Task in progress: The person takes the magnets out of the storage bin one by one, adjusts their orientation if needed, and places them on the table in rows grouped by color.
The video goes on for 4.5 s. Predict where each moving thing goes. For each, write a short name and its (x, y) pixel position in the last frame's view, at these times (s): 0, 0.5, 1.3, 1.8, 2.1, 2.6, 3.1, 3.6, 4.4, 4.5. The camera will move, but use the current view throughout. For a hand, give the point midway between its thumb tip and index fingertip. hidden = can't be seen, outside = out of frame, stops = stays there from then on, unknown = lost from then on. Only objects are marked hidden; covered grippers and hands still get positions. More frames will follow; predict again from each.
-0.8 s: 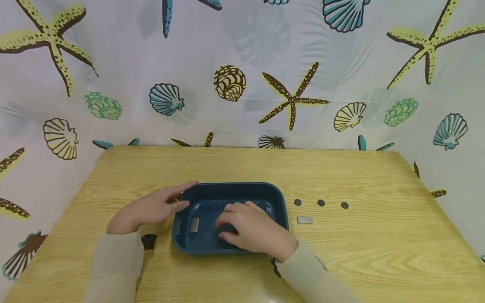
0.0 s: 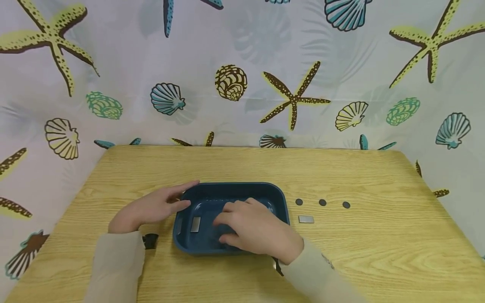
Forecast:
silver rectangular magnet: (196, 224) (196, 224) (196, 224) (196, 224) (194, 226) (196, 237) (194, 240) (195, 240) (201, 232) (203, 229)
right hand: (209, 226) (203, 218) (195, 220) (192, 219) (190, 219) (195, 225) (194, 230) (193, 233) (198, 225) (200, 222)

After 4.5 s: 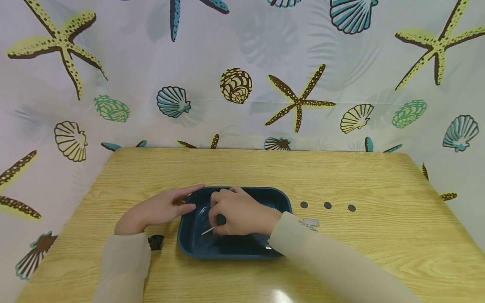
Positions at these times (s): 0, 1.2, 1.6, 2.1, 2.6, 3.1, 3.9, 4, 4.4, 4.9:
silver rectangular magnet: (208, 231) (233, 215) (251, 214) (274, 211) (299, 206) (322, 202) (346, 216) (348, 219) (351, 225) (351, 222)
right hand: (205, 224) (229, 211) (243, 211) (263, 210) (285, 204) (307, 199) (326, 210) (327, 212) (331, 217) (332, 216)

